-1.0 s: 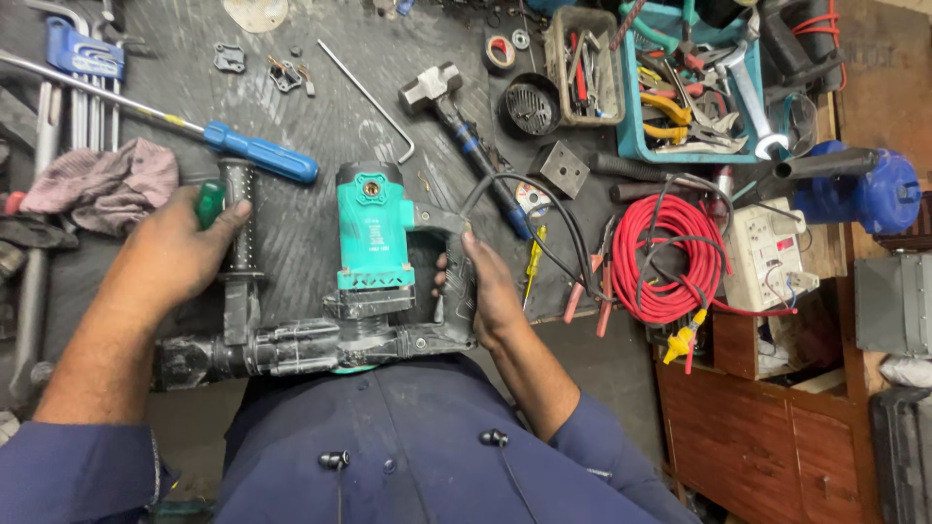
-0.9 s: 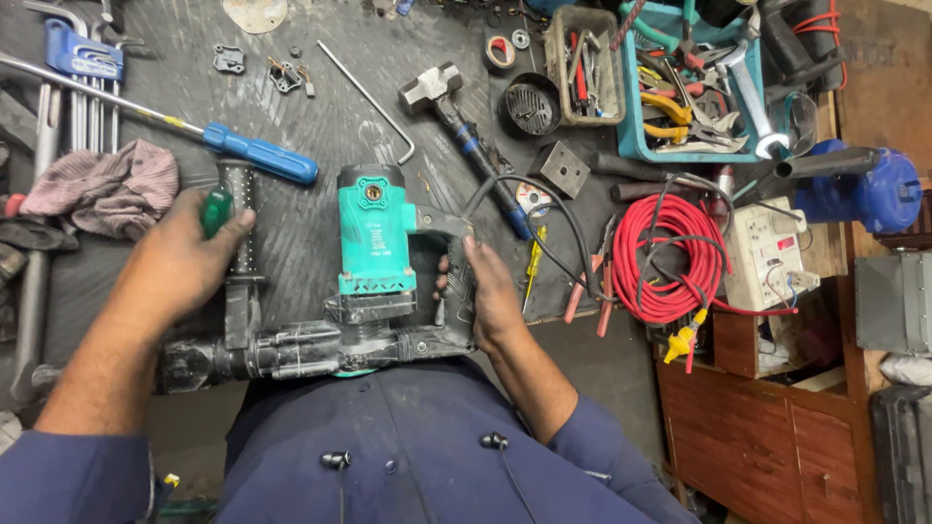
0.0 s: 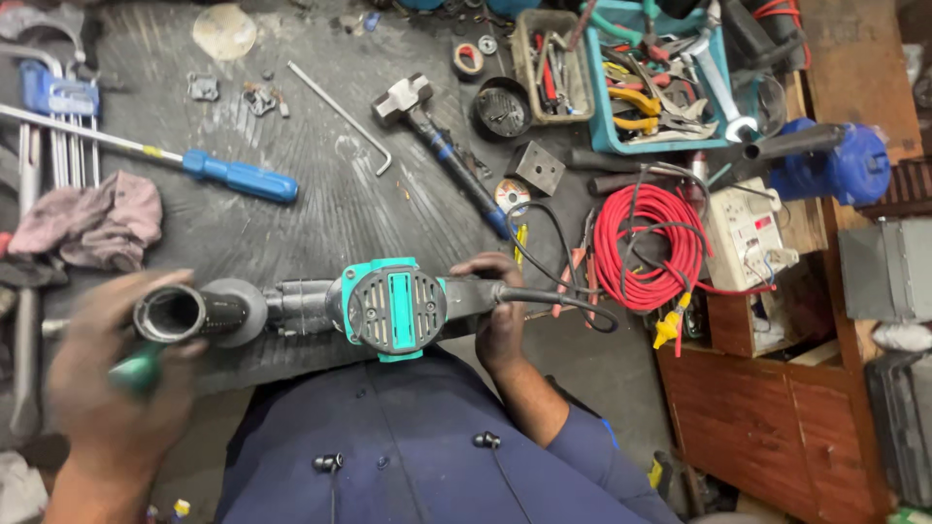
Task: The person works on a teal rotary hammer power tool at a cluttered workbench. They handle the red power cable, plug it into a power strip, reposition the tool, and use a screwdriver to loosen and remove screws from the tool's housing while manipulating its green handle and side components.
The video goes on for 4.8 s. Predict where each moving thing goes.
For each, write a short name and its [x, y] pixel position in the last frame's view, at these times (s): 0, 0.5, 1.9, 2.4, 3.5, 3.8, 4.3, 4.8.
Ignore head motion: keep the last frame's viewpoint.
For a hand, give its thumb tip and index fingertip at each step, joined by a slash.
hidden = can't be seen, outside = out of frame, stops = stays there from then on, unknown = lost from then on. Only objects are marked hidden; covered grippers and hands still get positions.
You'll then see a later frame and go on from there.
green-handled screwdriver: [138, 371] [270, 303] [213, 478] [209, 496] [269, 461] [275, 462] [305, 463] [453, 298]
left hand: [192, 321]/[137, 284] [263, 333]/[254, 257] [169, 498]/[174, 457] [159, 520]/[163, 483] [231, 492]/[263, 449] [251, 471]/[278, 438] [299, 485]/[306, 440] [413, 351]/[423, 292]
right hand: [499, 301]/[475, 267] [483, 365]/[473, 336] [333, 461]/[354, 437] [323, 471]/[346, 443] outside/[344, 495] [347, 476]/[337, 453] [347, 472]/[340, 453] [467, 369]/[489, 318]

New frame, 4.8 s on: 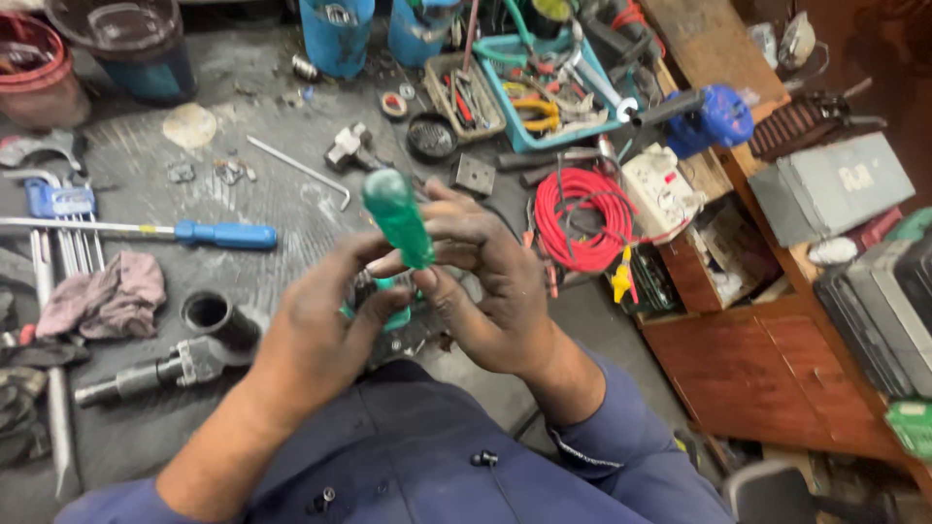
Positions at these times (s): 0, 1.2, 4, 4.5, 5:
teal rotary hammer: [370, 303] [380, 327] [352, 254] [354, 258] [358, 266]
green-handled screwdriver: [409, 240] [376, 214] [350, 104] [353, 104] [373, 136]
left hand: [394, 294]/[389, 246] [394, 278]/[402, 259] [365, 119]/[374, 144] [372, 129]/[379, 155] [377, 148]/[389, 156]
right hand: [430, 282]/[433, 238] [429, 200]/[403, 170] unknown

